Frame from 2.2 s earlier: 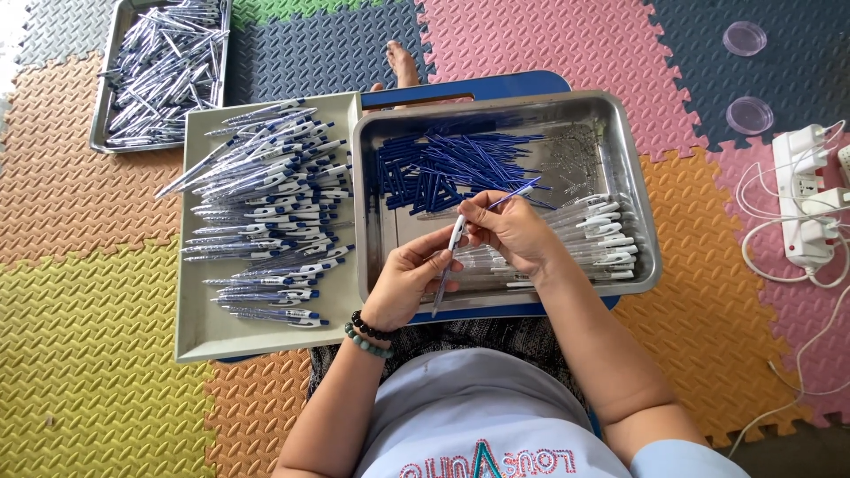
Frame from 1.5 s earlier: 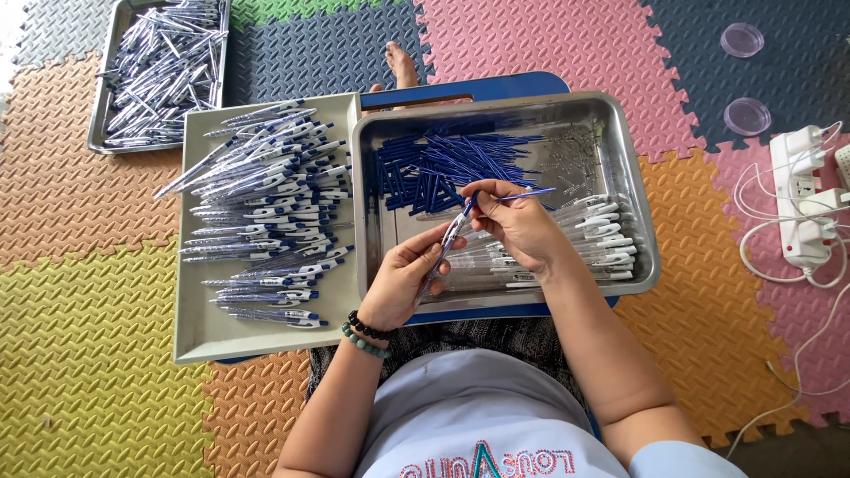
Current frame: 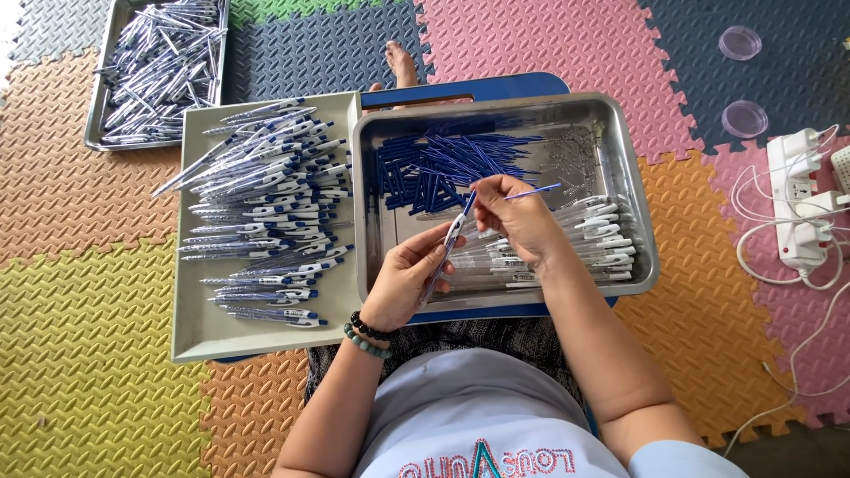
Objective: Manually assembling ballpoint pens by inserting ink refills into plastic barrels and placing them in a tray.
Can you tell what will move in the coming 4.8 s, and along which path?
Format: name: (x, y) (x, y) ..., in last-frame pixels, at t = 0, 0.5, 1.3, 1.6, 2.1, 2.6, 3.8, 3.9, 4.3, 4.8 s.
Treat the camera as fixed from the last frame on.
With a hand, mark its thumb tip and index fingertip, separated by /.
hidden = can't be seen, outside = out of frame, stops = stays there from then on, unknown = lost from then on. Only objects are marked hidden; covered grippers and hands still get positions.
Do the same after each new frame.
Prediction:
clear pen barrel with white clip: (444, 255) (444, 254) (443, 256) (443, 258) (442, 260) (442, 261) (450, 277) (450, 287) hidden hidden
thin blue ink refill: (529, 193) (526, 203) (528, 198) (527, 200) (528, 200) (532, 187) (467, 165) (478, 161) (499, 157) (499, 157)
thin blue ink refill: hidden hidden hidden hidden hidden hidden (454, 223) (459, 220) (470, 198) (456, 194)
left hand: (446, 247)/(452, 223) (444, 247)/(450, 222) (445, 248)/(451, 223) (446, 248)/(452, 223) (446, 248)/(451, 223) (446, 248)/(452, 223) (442, 261)/(454, 247) (442, 265)/(455, 252) (427, 260)/(440, 233) (446, 233)/(468, 216)
right hand: (478, 186)/(474, 191) (467, 198)/(462, 195) (473, 193)/(466, 196) (471, 196)/(464, 197) (475, 192)/(462, 190) (483, 178)/(470, 177) (449, 208)/(452, 193) (458, 200)/(461, 185) (466, 197)/(473, 181) (458, 207)/(463, 186)

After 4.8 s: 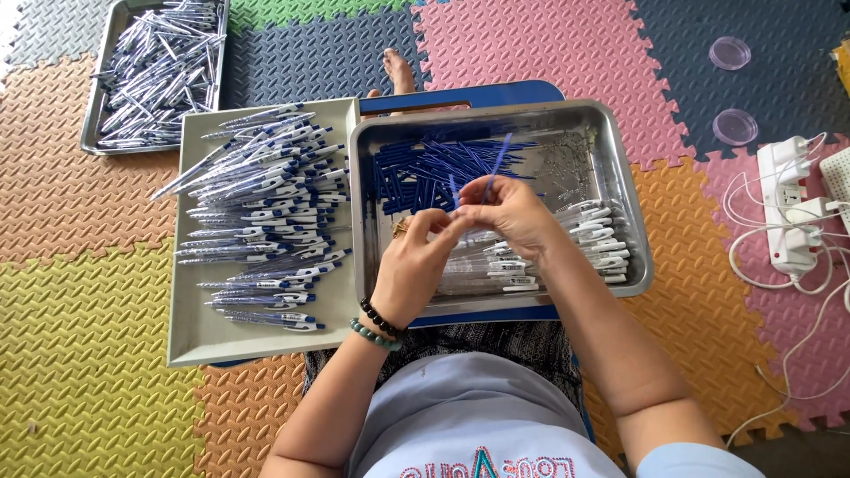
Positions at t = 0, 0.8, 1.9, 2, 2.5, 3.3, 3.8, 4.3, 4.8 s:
thin blue ink refill: (498, 163) hidden (601, 133) (597, 138) (489, 192) (478, 223) (477, 227) (494, 227) (510, 198)
thin blue ink refill: (456, 199) (442, 210) hidden hidden hidden hidden hidden hidden hidden
clear pen barrel with white clip: hidden hidden hidden hidden (433, 250) (436, 250) (437, 250) (436, 253) (449, 268)
left hand: (445, 238)/(467, 221) (444, 239)/(463, 242) (309, 239)/(305, 232) (311, 225)/(308, 212) (437, 246)/(426, 206) (443, 246)/(427, 205) (446, 247)/(427, 204) (445, 248)/(433, 212) (459, 263)/(455, 233)
right hand: (457, 212)/(462, 191) (450, 216)/(440, 224) (591, 139)/(592, 141) (582, 142)/(587, 142) (462, 206)/(468, 204) (438, 232)/(457, 226) (437, 234)/(455, 229) (452, 216)/(463, 218) (453, 204)/(462, 219)

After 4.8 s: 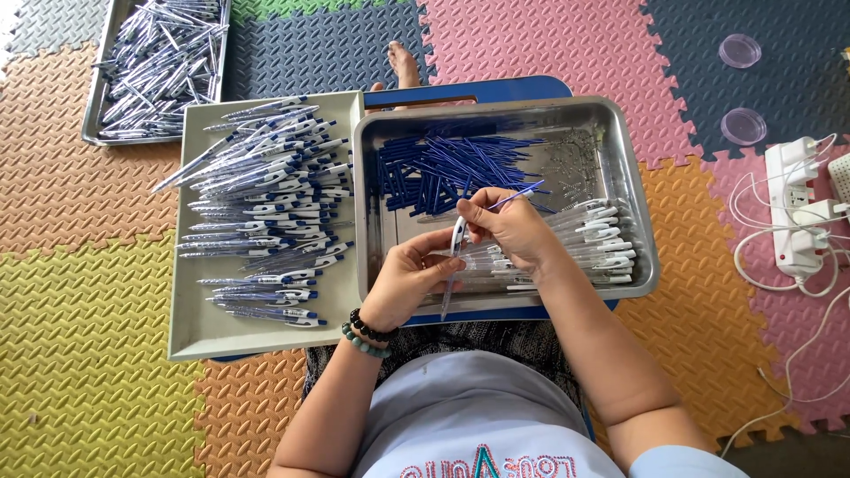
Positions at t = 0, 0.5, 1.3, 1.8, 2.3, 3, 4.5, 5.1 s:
thin blue ink refill: (514, 195) (519, 197) (525, 188) (537, 176) (518, 154) (502, 199) (538, 191) (540, 162)
clear pen barrel with white clip: (452, 266) (451, 267) (449, 269) (445, 274) (444, 272) (437, 266) (434, 244) (438, 245)
thin blue ink refill: hidden hidden hidden hidden hidden hidden (508, 179) (476, 165)
blue pen plunger: hidden (465, 211) (469, 207) (474, 196) (464, 188) hidden hidden hidden
left hand: (461, 261)/(458, 230) (463, 263)/(460, 230) (459, 269)/(459, 234) (457, 271)/(457, 236) (455, 267)/(453, 236) (444, 251)/(437, 213) (440, 258)/(445, 249) (438, 234)/(435, 232)
right hand: (456, 201)/(466, 216) (467, 201)/(458, 205) (473, 196)/(463, 195) (483, 184)/(477, 186) (460, 162)/(468, 170) (453, 207)/(444, 218) (501, 184)/(513, 163) (470, 176)/(470, 146)

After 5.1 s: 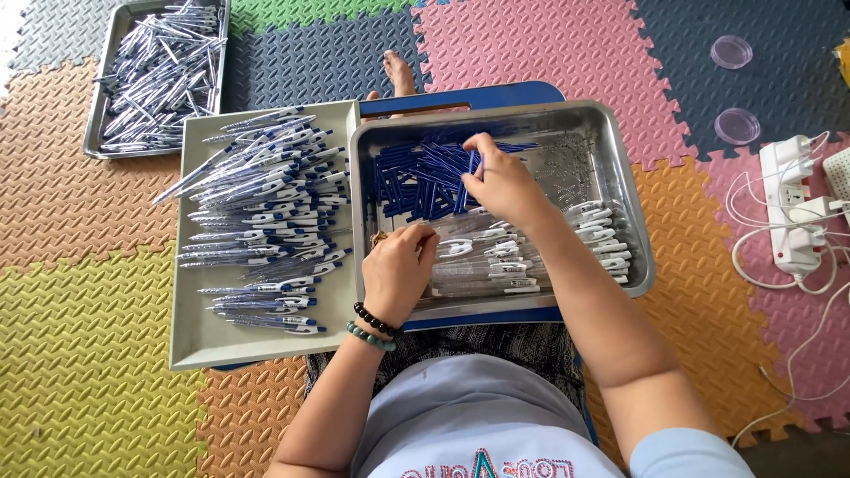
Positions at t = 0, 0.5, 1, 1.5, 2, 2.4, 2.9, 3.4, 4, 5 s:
thin blue ink refill: (534, 166) (535, 142) (551, 153) (564, 163) (574, 171) (554, 143) (484, 198) (479, 209) (474, 222) (507, 194)
left hand: (436, 239)/(433, 237) (440, 227)/(440, 224) (449, 229)/(452, 219) (349, 261)/(345, 248) (339, 238)/(336, 233) (343, 208)/(345, 189) (435, 232)/(437, 211) (431, 236)/(432, 209) (431, 235)/(432, 207) (436, 237)/(440, 212)
right hand: (466, 181)/(465, 151) (516, 173)/(518, 176) (501, 211)/(497, 218) (581, 187)/(584, 184) (578, 175)/(584, 161) (540, 173)/(545, 166) (458, 214)/(466, 205) (444, 223)/(456, 216) (438, 233)/(451, 229) (471, 212)/(467, 207)

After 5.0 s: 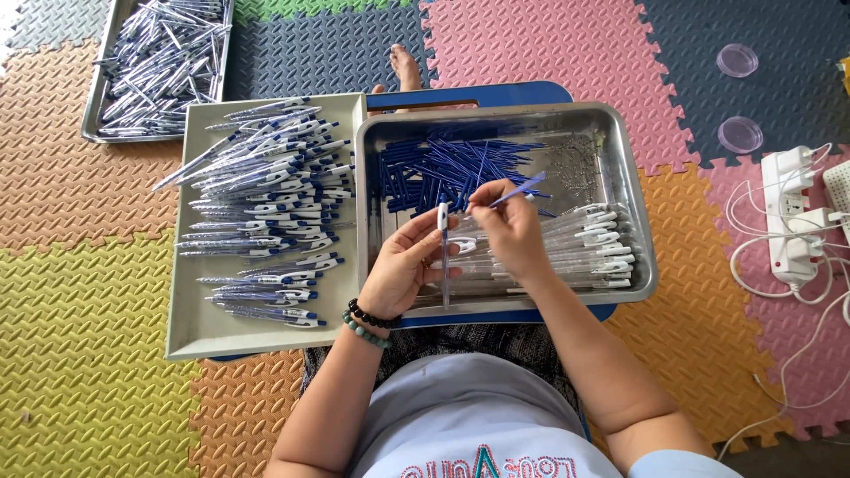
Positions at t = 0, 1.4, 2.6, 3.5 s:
clear pen with white clip and blue refill: (445, 254) (442, 272) (439, 279) (439, 279)
left hand: (440, 233)/(444, 208) (451, 250)/(456, 230) (446, 252)/(458, 235) (445, 258)/(461, 239)
right hand: (475, 209)/(472, 204) (459, 213)/(466, 222) (460, 224)/(455, 219) (468, 219)/(456, 221)

